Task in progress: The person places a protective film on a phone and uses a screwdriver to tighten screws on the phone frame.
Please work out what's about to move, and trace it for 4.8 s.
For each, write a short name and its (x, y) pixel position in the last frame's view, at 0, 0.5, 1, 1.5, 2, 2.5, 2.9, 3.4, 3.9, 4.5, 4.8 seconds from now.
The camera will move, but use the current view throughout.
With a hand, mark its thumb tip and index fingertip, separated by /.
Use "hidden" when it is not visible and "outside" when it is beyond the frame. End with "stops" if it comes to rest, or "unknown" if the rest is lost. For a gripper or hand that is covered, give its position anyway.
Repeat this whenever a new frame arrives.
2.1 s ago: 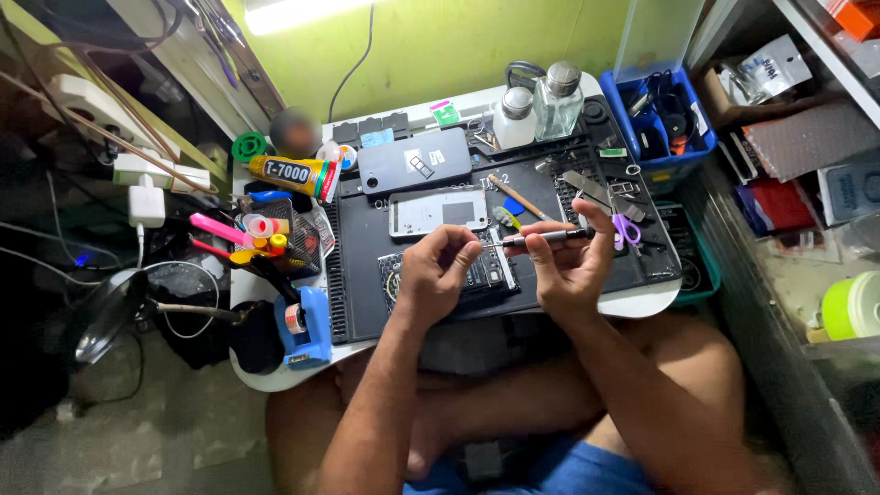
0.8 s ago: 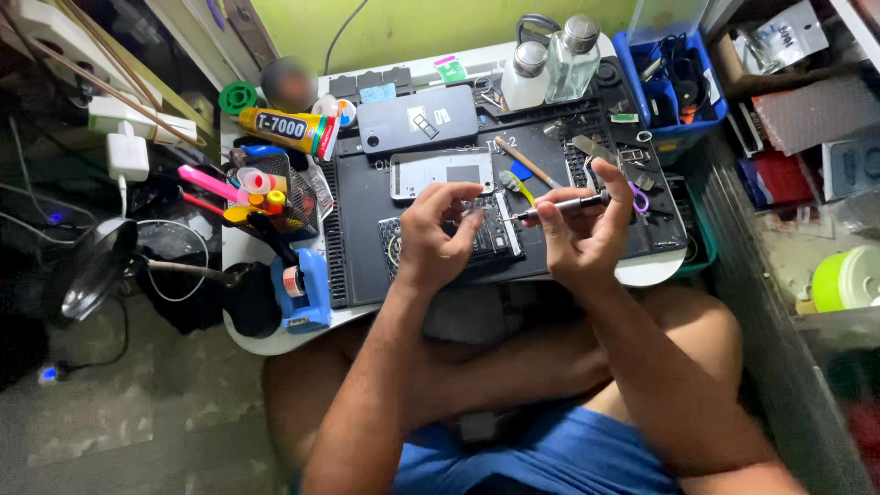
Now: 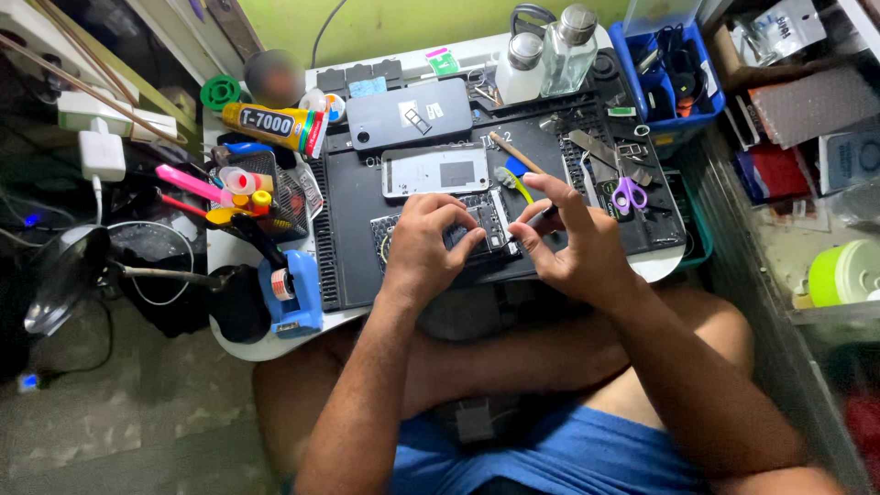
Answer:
black and silver precision screwdriver: (542, 224) (527, 226) (524, 226) (529, 198) (528, 188) (532, 200) (539, 203) (534, 198) (515, 173) (514, 186) (519, 196)
left hand: (481, 234)/(472, 229) (481, 233)/(470, 230) (480, 232)/(471, 228) (486, 245)/(484, 223) (483, 230)/(481, 222) (481, 225)/(478, 224) (480, 225)/(477, 223) (478, 220)/(475, 218) (471, 213)/(468, 213) (472, 223)/(469, 220) (478, 234)/(475, 228)
right hand: (517, 227)/(530, 179) (509, 230)/(509, 191) (510, 229)/(497, 204) (512, 205)/(526, 164) (508, 190)/(526, 153) (514, 202)/(539, 166) (525, 204)/(554, 166) (519, 201)/(550, 162) (498, 179)/(514, 136) (501, 200)/(509, 143) (506, 210)/(512, 155)

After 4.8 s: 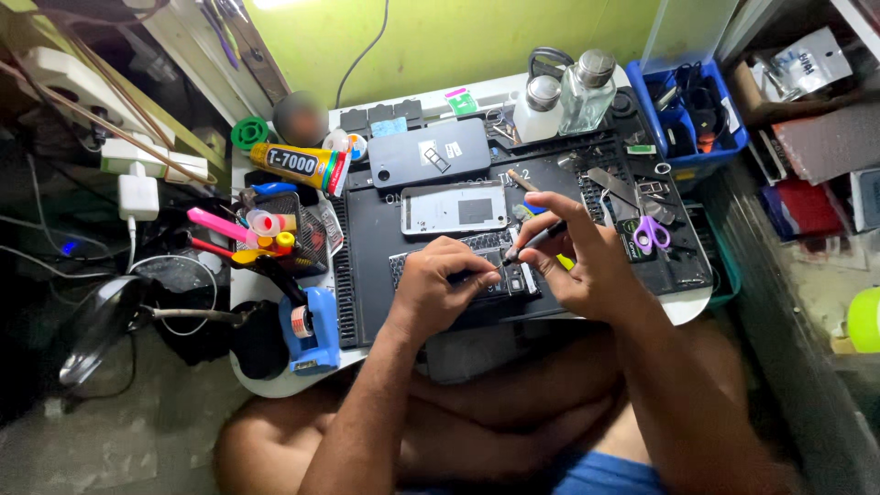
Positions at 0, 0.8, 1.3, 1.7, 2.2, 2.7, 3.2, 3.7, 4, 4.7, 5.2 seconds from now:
black and silver precision screwdriver: (538, 241) (558, 245) (566, 251) (549, 257) (541, 265) (538, 266) (538, 268) (537, 269) (533, 265) stops
left hand: (496, 275)/(493, 269) (499, 278)/(497, 259) (507, 291)/(496, 256) (504, 287)/(494, 253) (502, 288)/(494, 253) (436, 225)/(441, 218) (443, 209)/(438, 214) (464, 206)/(461, 222) (494, 244)/(482, 259) (494, 252)/(485, 254) (497, 258)/(487, 256)
right hand: (525, 253)/(531, 200) (545, 256)/(556, 197) (555, 260)/(559, 207) (535, 264)/(530, 213) (529, 268)/(516, 233) (522, 267)/(507, 248) (520, 277)/(507, 261) (527, 273)/(496, 240) (516, 275)/(500, 253) (521, 275)/(507, 241) (523, 270)/(525, 251)

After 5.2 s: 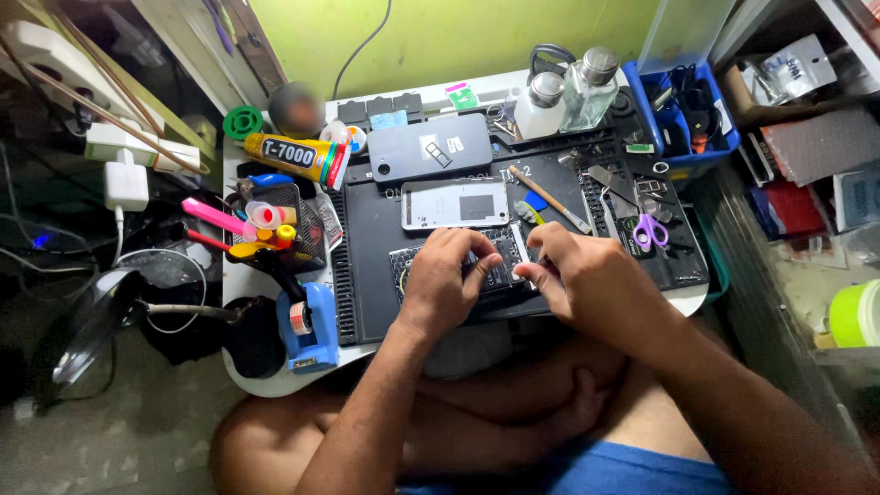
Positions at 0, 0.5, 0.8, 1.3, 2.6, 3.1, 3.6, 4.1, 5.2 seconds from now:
black and silver precision screwdriver: (540, 260) (538, 260) (538, 259) (562, 234) (548, 245) (555, 254) (539, 261) (536, 265) (534, 268)
left hand: (501, 256)/(491, 253) (502, 258)/(492, 258) (503, 257)/(492, 259) (502, 257)/(493, 259) (503, 268)/(495, 266) (491, 257)/(496, 246) (473, 262)/(481, 247) (408, 219)/(416, 200) (412, 240)/(426, 208)
right hand: (528, 268)/(530, 248) (529, 267)/(534, 252) (530, 270)/(527, 248) (540, 240)/(556, 206) (528, 250)/(541, 216) (536, 258)/(538, 228) (526, 263)/(518, 236) (523, 272)/(513, 255) (520, 277)/(504, 248)

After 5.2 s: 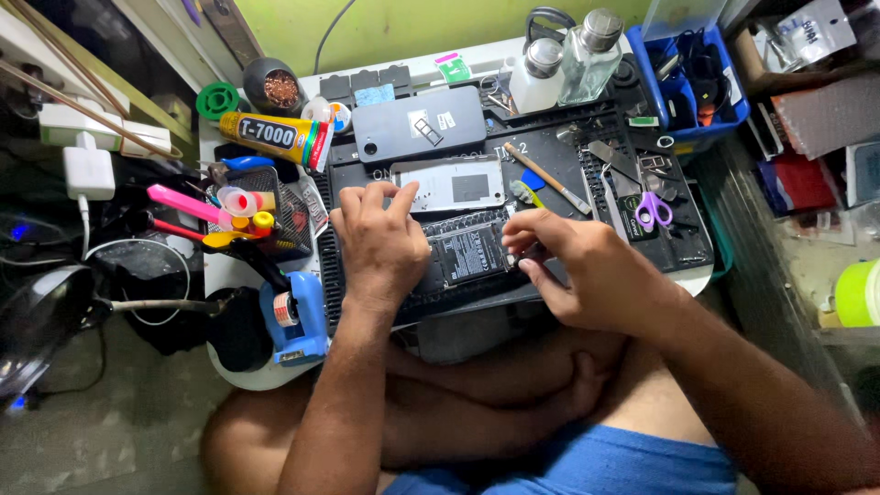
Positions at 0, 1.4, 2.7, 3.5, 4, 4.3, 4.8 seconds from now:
black and silver precision screwdriver: (532, 252) (526, 247) (522, 248) (519, 253) (523, 247) (547, 214) (547, 216)
left hand: (403, 223)/(417, 189) (418, 173)/(420, 181) (482, 231)/(489, 219) (489, 245)/(486, 230) (493, 248)/(489, 228) (493, 248)/(492, 227) (496, 247)/(492, 220)
right hand: (517, 261)/(500, 230) (511, 254)/(516, 235) (506, 257)/(498, 226) (502, 260)/(500, 240) (517, 258)/(515, 241) (534, 215)/(545, 181) (530, 214)/(545, 184)

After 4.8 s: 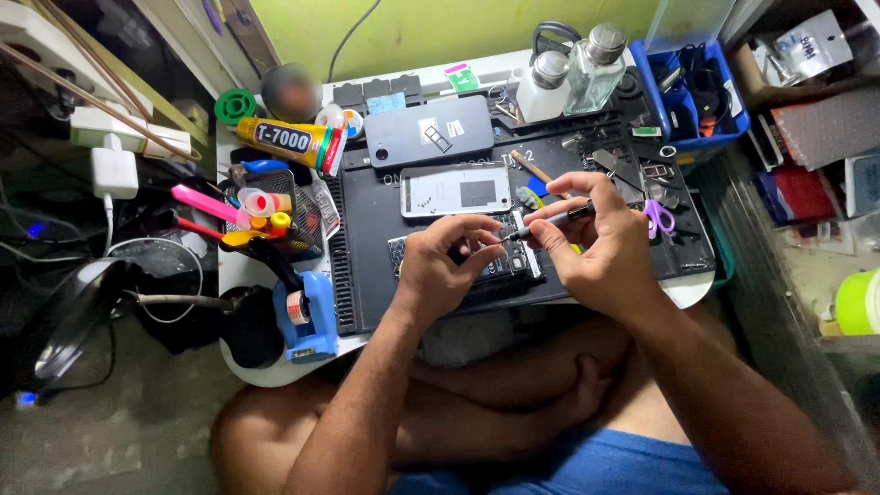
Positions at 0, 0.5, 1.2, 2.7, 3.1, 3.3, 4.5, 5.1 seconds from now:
black and silver precision screwdriver: (553, 221) (552, 222) (559, 213) (524, 198) (516, 192) stops
left hand: (502, 251)/(499, 225) (500, 254)/(500, 231) (513, 259)/(498, 218) (411, 198)/(417, 190) (422, 194)/(422, 198) (421, 193)/(418, 200) (425, 196)/(421, 202) (423, 181)/(420, 187)
right hand: (537, 220)/(552, 191) (535, 221)/(549, 190) (538, 211)/(552, 181) (505, 210)/(500, 180) (505, 207)/(505, 184) (506, 207)/(506, 185) (506, 203)/(503, 174) (502, 203)/(507, 181)

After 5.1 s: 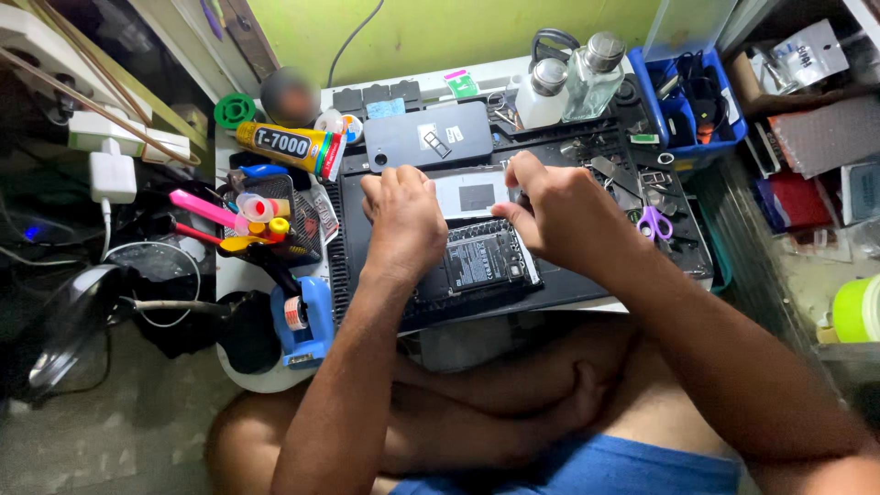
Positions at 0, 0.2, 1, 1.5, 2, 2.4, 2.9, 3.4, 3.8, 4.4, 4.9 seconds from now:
left hand: (426, 185)/(423, 191) (417, 184)/(417, 191) (421, 196)/(418, 188) (450, 207)/(458, 198) (456, 216)/(453, 207) (471, 220)/(464, 215) (474, 222)/(474, 216) (486, 232)/(485, 216) (485, 234)/(487, 219) (485, 234)/(485, 221) (485, 234)/(477, 218)
right hand: (505, 207)/(510, 185) (505, 214)/(502, 188) (505, 214)/(500, 188) (505, 217)/(487, 177) (504, 207)/(506, 183) (510, 217)/(497, 184) (506, 213)/(506, 186) (515, 191)/(526, 154) (513, 200)/(521, 165) (517, 194)/(525, 163) (516, 202)/(525, 168)

